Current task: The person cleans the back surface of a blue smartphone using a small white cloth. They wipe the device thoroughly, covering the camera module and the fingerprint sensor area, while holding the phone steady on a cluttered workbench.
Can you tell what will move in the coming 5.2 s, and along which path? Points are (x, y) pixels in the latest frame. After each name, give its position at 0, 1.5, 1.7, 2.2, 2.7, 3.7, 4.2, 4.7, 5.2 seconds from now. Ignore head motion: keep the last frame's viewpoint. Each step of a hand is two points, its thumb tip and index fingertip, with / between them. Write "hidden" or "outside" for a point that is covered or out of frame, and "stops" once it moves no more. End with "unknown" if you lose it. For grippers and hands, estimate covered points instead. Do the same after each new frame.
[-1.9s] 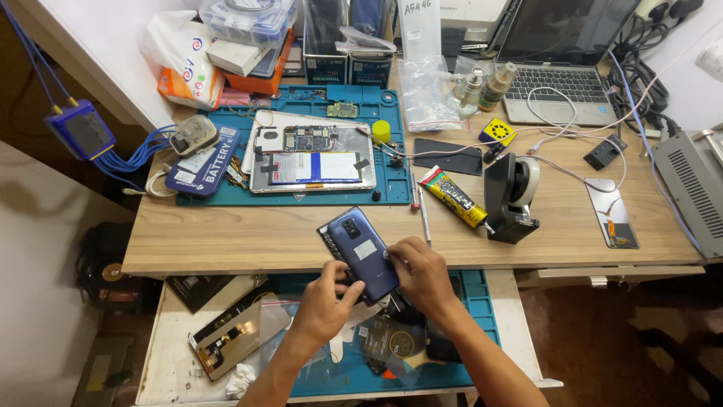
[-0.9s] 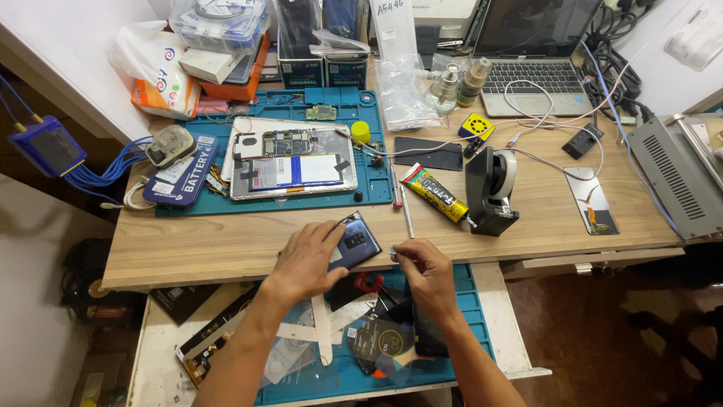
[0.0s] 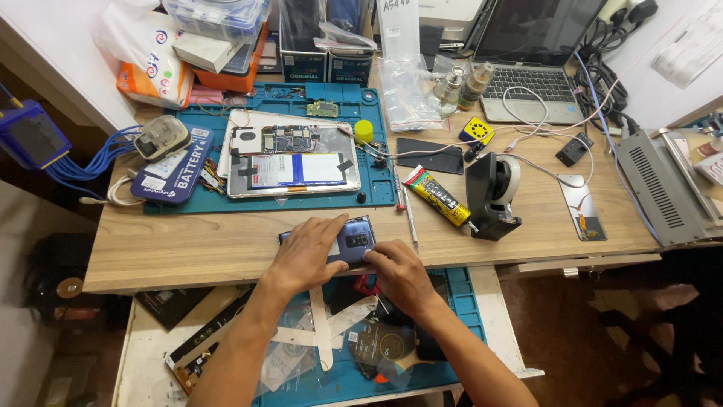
left hand: (343, 267)/(345, 219) (342, 268)/(344, 218) (342, 268)/(342, 218) (342, 268)/(343, 218) (341, 267)/(343, 218) (317, 275)/(303, 209) stops
right hand: (376, 257)/(366, 258) (377, 239)/(367, 243) (372, 228)/(363, 231) (377, 237)/(366, 241) (376, 233)/(366, 237) (352, 251)/(343, 253) (349, 251)/(340, 254) (341, 227)/(332, 232) (338, 236)/(330, 238)

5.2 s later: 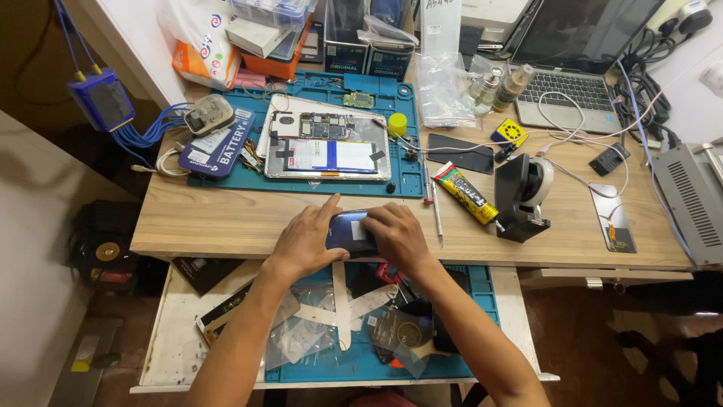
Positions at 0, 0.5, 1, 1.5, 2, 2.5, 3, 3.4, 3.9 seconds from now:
left hand: (344, 257)/(337, 196) (345, 257)/(338, 197) (344, 257)/(338, 198) (344, 257)/(335, 196) (337, 259)/(315, 195) (325, 258)/(311, 193) (327, 259)/(312, 193) (338, 247)/(326, 188) (327, 246)/(320, 190)
right hand: (369, 221)/(361, 223) (374, 246)/(364, 247) (380, 250)/(369, 252) (364, 213)/(360, 218) (332, 229)/(327, 231) (308, 248)/(305, 248) (315, 249)/(312, 252) (377, 237)/(367, 236) (338, 242)/(333, 244)

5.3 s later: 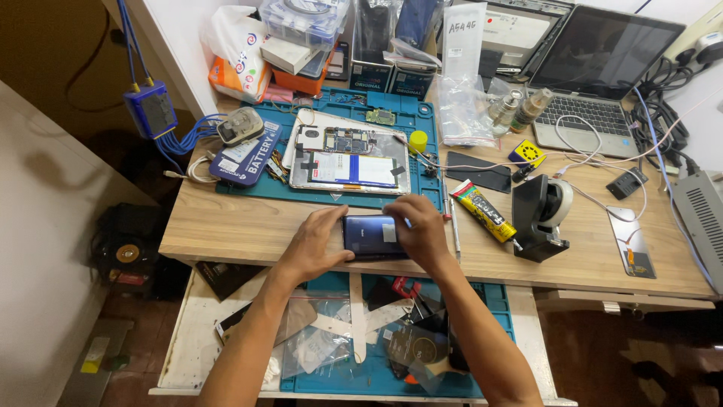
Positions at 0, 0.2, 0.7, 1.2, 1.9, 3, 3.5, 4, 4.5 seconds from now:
left hand: (348, 257)/(345, 205) (354, 254)/(352, 217) stops
right hand: (394, 211)/(384, 211) (371, 235)/(364, 236) (359, 233)/(350, 235) (359, 232)/(351, 233) (377, 216)/(371, 221) (381, 218)/(377, 224) (381, 221)/(374, 225) (417, 232)/(409, 230) (372, 247)/(367, 248)

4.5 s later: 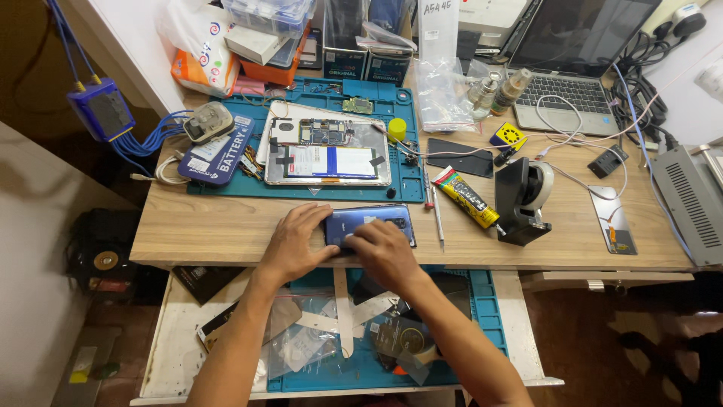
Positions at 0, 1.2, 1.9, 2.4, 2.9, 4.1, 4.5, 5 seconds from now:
left hand: (337, 249)/(333, 212) (339, 251)/(319, 191) (357, 248)/(347, 203) stops
right hand: (352, 242)/(347, 242) (355, 251)/(350, 255) (403, 233)/(398, 233) (392, 230)/(382, 230) (390, 223)/(382, 225) (390, 225)/(382, 227) (390, 224)/(382, 226) (393, 235)/(381, 235)

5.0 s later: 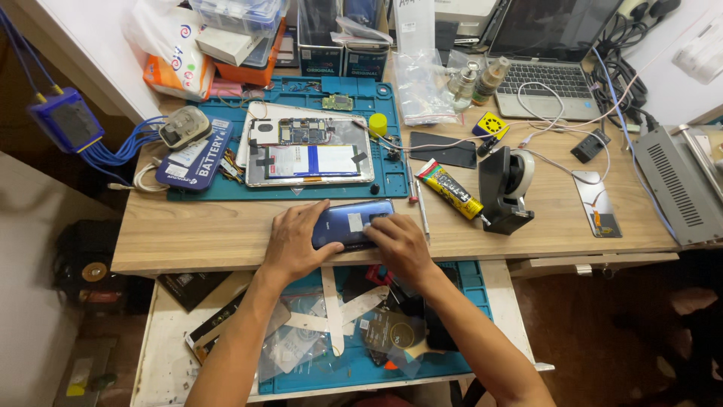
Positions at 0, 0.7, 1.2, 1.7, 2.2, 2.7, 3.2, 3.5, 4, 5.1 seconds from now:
small white cloth: hidden hidden hidden hidden hidden (363, 241) (346, 237) (347, 242) stops
right hand: (376, 231)/(364, 232) (366, 202)/(360, 206) (363, 199)/(357, 204) (367, 198)/(360, 202) (369, 208)/(361, 212) (371, 246)/(363, 248) (352, 242)/(343, 243) (348, 235)/(340, 237) (355, 251)/(349, 255) (353, 246)/(346, 250)

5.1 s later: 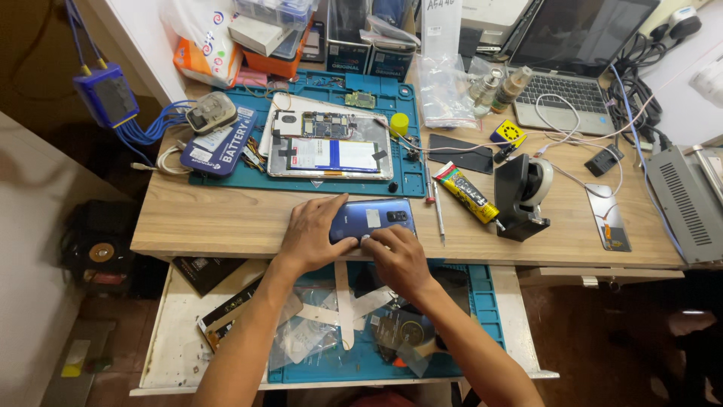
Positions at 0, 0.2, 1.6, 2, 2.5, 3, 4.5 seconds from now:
small white cloth: (366, 240) hidden hidden (348, 239) (358, 256) (368, 273) (419, 240)
left hand: (356, 241)/(346, 197) (353, 241)/(346, 195) (338, 245)/(337, 193) (337, 243)/(337, 192) (336, 241)/(336, 191) (337, 242)/(335, 191) (366, 238)/(357, 201)
right hand: (373, 241)/(365, 245) (364, 203)/(357, 207) (355, 232)/(348, 234) (355, 242)/(348, 246) (349, 234)/(344, 240) (374, 274)/(366, 275) (417, 243)/(422, 229)

